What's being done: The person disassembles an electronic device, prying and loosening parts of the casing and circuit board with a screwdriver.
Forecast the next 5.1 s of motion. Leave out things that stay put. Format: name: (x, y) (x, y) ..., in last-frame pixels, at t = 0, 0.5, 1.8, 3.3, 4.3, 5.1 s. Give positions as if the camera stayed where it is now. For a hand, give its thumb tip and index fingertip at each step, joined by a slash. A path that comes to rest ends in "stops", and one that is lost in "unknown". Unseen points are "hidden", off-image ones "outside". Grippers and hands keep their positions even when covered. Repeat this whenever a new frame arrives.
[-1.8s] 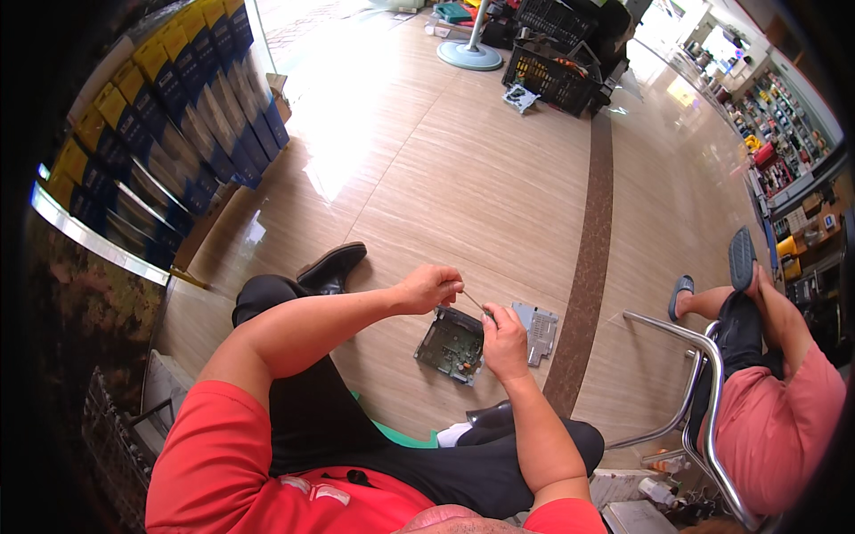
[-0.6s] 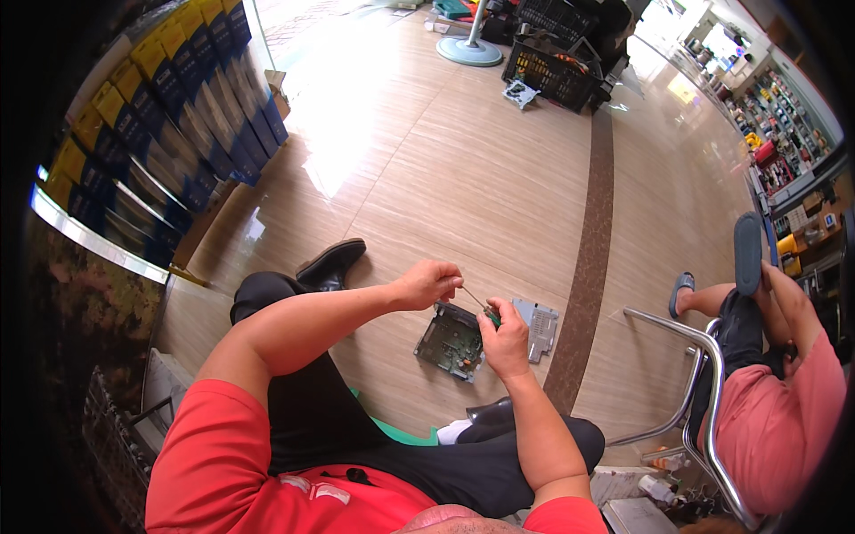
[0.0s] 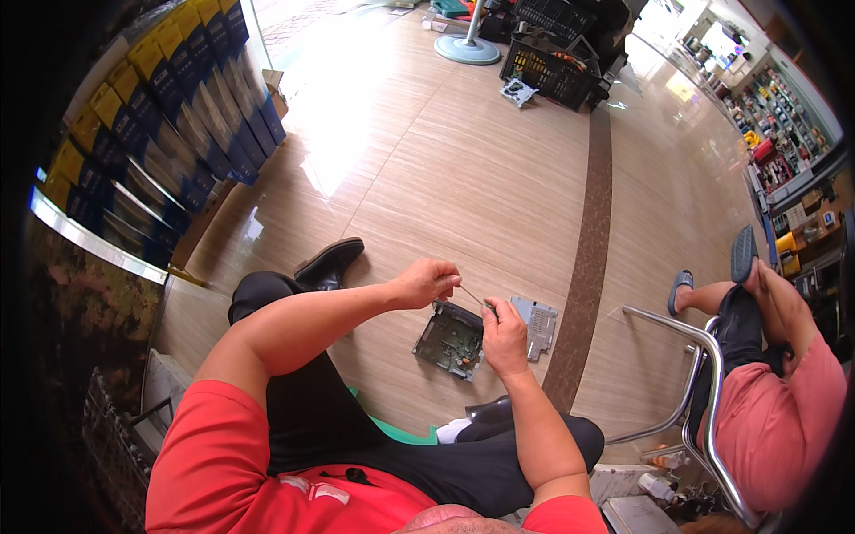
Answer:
left hand: (459, 279)/(456, 287) (459, 278)/(456, 287) (459, 277)/(456, 286) (461, 280)/(458, 288) (461, 275)/(454, 288) (471, 296)/(461, 313)

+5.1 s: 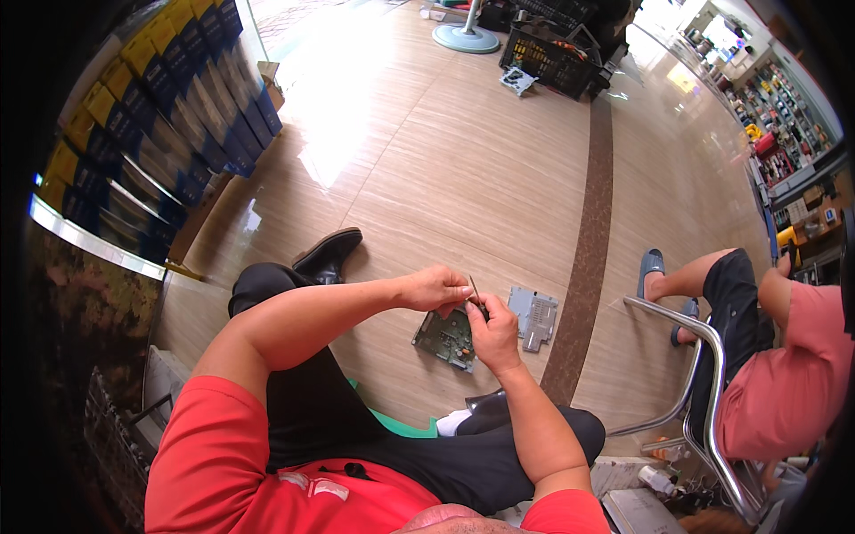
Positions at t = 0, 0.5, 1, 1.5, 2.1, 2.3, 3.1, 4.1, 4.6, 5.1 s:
left hand: (471, 287)/(461, 304) (471, 295)/(457, 314) (472, 299)/(449, 316) (473, 298)/(450, 316) (468, 297)/(463, 304) (468, 299)/(460, 306) (465, 305)/(460, 308) (469, 292)/(460, 308) stops

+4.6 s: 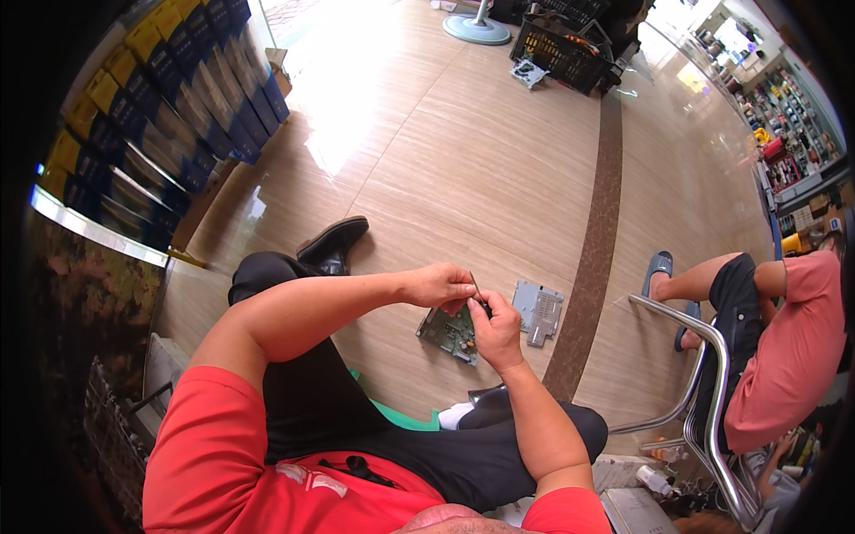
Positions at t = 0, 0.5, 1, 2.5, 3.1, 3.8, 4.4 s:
green-handled screwdriver: (481, 299) (483, 298) (483, 292) (488, 289) (499, 289) stops
left hand: (476, 287)/(466, 302) (477, 290)/(467, 303) (473, 265)/(471, 275) (468, 264)/(458, 274) (467, 264)/(456, 275) (464, 265)/(458, 270) (464, 262)/(460, 266)
right hand: (472, 302)/(476, 298) (474, 301)/(477, 296) (479, 299)/(482, 290) (487, 298)/(490, 290) (499, 288)/(504, 286) stops

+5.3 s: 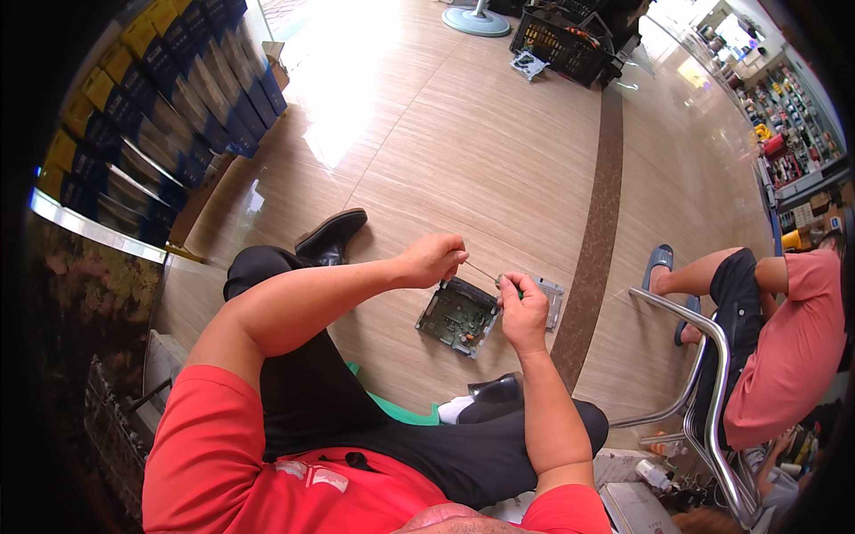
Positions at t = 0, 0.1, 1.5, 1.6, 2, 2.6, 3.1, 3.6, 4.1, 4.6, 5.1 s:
left hand: (465, 254)/(458, 263) (465, 254)/(458, 264) (466, 254)/(455, 266) (466, 253)/(456, 265) (465, 252)/(457, 263) (465, 258)/(460, 260) (460, 272)/(455, 268) (460, 277)/(454, 272) (456, 282)/(452, 276) (453, 292)/(446, 284) (449, 297)/(443, 289)
right hand: (500, 283)/(500, 280) (499, 283)/(499, 282) (494, 285)/(500, 280) (495, 284)/(499, 281) (496, 282)/(500, 281) (497, 281)/(502, 279) (499, 282)/(505, 277) (501, 281)/(504, 278) (496, 284)/(503, 279) (490, 290)/(497, 280) (486, 294)/(495, 279)

